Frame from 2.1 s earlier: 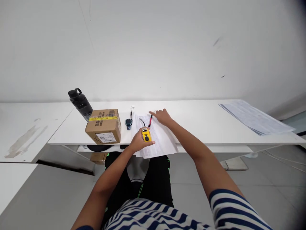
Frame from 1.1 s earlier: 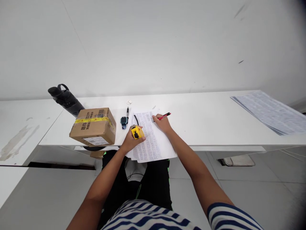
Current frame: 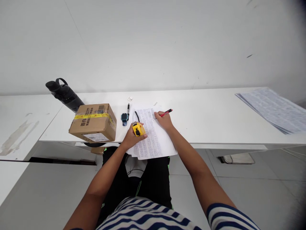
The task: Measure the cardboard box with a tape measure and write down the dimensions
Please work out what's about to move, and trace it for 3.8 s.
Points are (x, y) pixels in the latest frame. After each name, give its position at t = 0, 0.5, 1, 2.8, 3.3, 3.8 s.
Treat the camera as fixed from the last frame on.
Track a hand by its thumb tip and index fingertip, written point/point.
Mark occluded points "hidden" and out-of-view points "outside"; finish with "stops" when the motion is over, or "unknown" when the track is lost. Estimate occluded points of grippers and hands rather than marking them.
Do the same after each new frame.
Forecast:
yellow tape measure: (138, 129) (139, 129) (138, 129) (120, 116) (118, 118) (111, 138)
red pen: (164, 114) (165, 113) (166, 113) (136, 124) stops
left hand: (147, 135)/(142, 125) (147, 135)/(142, 126) (147, 135)/(142, 125) (76, 117)/(73, 125) (72, 116)/(72, 125) (73, 98)/(75, 109)
right hand: (155, 113)/(160, 119) (156, 113)/(160, 119) (157, 113)/(161, 119) (124, 124)/(122, 116) (117, 125)/(120, 115) (98, 152)/(109, 126)

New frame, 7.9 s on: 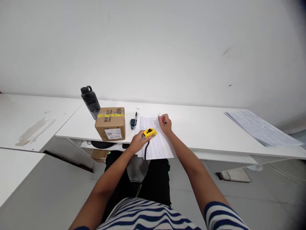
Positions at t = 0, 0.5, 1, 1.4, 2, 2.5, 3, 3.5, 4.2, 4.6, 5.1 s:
yellow tape measure: (149, 134) (143, 135) (93, 118) (66, 132) (68, 130) (51, 120) (89, 112) (108, 114) (149, 111) (144, 135) (149, 138)
red pen: (164, 121) (158, 127) (117, 126) (95, 126) (132, 127) (152, 128) (152, 128) (152, 128) (152, 128) (152, 128) (147, 125)
small cardboard box with yellow tape: (110, 123) (110, 123) (104, 126) (88, 131) (86, 137) (86, 137) (86, 137) (86, 137) (107, 126) (109, 117) (109, 117)
left hand: (151, 138)/(147, 134) (143, 139)/(138, 132) (86, 117)/(90, 119) (55, 134)/(67, 127) (57, 132)/(68, 127) (37, 131)/(53, 123) (62, 123)/(66, 132) (75, 127)/(71, 135) (105, 136)/(101, 122) (131, 140)/(128, 130) (152, 140)/(148, 138)
right hand: (159, 117)/(159, 118) (150, 121)/(148, 121) (110, 125)/(112, 118) (94, 123)/(93, 116) (132, 124)/(131, 118) (44, 131)/(49, 109) (89, 119)/(84, 105) (108, 119)/(108, 109) (146, 111)/(152, 109) (145, 134)/(144, 131) (155, 123)/(152, 120)

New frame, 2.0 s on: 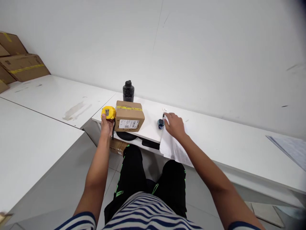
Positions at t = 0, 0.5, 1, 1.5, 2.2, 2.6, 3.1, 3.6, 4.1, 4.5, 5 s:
yellow tape measure: (109, 112) (108, 100) (135, 100) (145, 106) (192, 112) (181, 133) (180, 138) (174, 138) stops
red pen: (165, 124) (181, 130) (181, 130) (181, 130) (181, 130) (181, 130) (174, 126) (201, 129) stops
small cardboard box with yellow tape: (129, 116) (129, 116) (129, 116) (129, 116) (139, 117) (142, 110) stops
left hand: (102, 112)/(108, 110) (100, 107)/(104, 104) (111, 105)/(110, 114) (115, 111)/(111, 118) (139, 126)/(136, 112) (170, 135)/(163, 125) (184, 141)/(178, 138) (179, 138)/(172, 137) stops
right hand: (165, 121)/(163, 115) (105, 108)/(107, 90) (135, 107)/(132, 93) (145, 111)/(145, 102) (190, 111)/(194, 110) (185, 133)/(179, 130) (184, 125)/(180, 122) (193, 123)/(191, 129) stops

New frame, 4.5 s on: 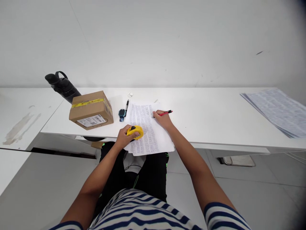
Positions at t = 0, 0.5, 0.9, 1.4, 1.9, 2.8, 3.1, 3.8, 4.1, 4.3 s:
yellow tape measure: (135, 132) (135, 133) (135, 132) (135, 132) (135, 133) (84, 129) (102, 103) (112, 111) (89, 123) (90, 117)
red pen: (164, 114) (164, 114) (164, 114) (165, 113) (167, 115) (135, 124) stops
left hand: (138, 133)/(134, 132) (139, 133)/(134, 132) (138, 133)/(134, 132) (138, 133)/(134, 132) (139, 134)/(134, 133) (79, 141)/(84, 131) (56, 115)/(58, 123) (59, 98)/(61, 108) (89, 92)/(87, 98) (89, 95)/(87, 100)
right hand: (154, 113)/(155, 118) (154, 112)/(156, 118) (154, 112)/(157, 118) (156, 111)/(158, 118) (157, 110)/(156, 115) (73, 139)/(86, 114) (96, 102)/(108, 96) unknown

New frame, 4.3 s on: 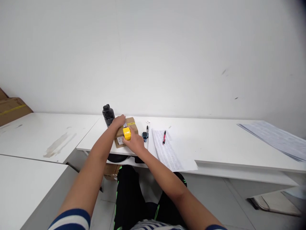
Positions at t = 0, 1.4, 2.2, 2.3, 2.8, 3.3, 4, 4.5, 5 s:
yellow tape measure: (127, 133) (111, 128) (142, 126) (144, 126) (139, 125) (122, 126) (157, 156) (161, 145) (158, 145)
red pen: (164, 137) (164, 137) (164, 137) (164, 137) (164, 137) (164, 137) (164, 137) (164, 137) (180, 132)
left hand: (127, 118)/(125, 121) (108, 137)/(104, 135) (108, 138)/(110, 132) (108, 138)/(110, 132) (108, 137)/(109, 132) (109, 136)/(102, 128) (163, 160)/(160, 156) (166, 150)/(162, 149) (163, 148)/(161, 147)
right hand: (123, 139)/(129, 127) (109, 132)/(108, 128) (143, 132)/(139, 127) (144, 132)/(140, 126) (139, 131)/(136, 127) (123, 133)/(124, 128) (166, 141)/(163, 140) (175, 135)/(168, 134) (176, 134)/(174, 136)

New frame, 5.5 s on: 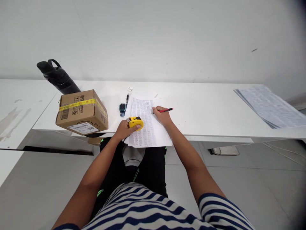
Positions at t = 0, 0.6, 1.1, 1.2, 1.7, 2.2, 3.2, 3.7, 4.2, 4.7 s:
yellow tape measure: (135, 123) (135, 123) (135, 123) (136, 124) (135, 123) (135, 124) (75, 147) (106, 101) (98, 106) (91, 129)
red pen: (164, 111) (164, 110) (164, 110) (165, 110) (164, 110) (165, 110) (122, 129) stops
left hand: (139, 126)/(138, 124) (138, 127)/(138, 124) (139, 128)/(138, 125) (138, 128)/(138, 125) (138, 128)/(138, 125) (139, 127)/(138, 125) (59, 157)/(65, 158) (55, 112)/(57, 122) (42, 113)/(46, 124) (81, 91)/(79, 96)
right hand: (153, 108)/(155, 114) (154, 109)/(155, 114) (154, 109)/(155, 115) (154, 109)/(156, 115) (155, 109)/(157, 114) (155, 108)/(157, 114) (74, 159)/(74, 133) (103, 103)/(110, 87) (94, 113)/(104, 98) (68, 140)/(72, 121)

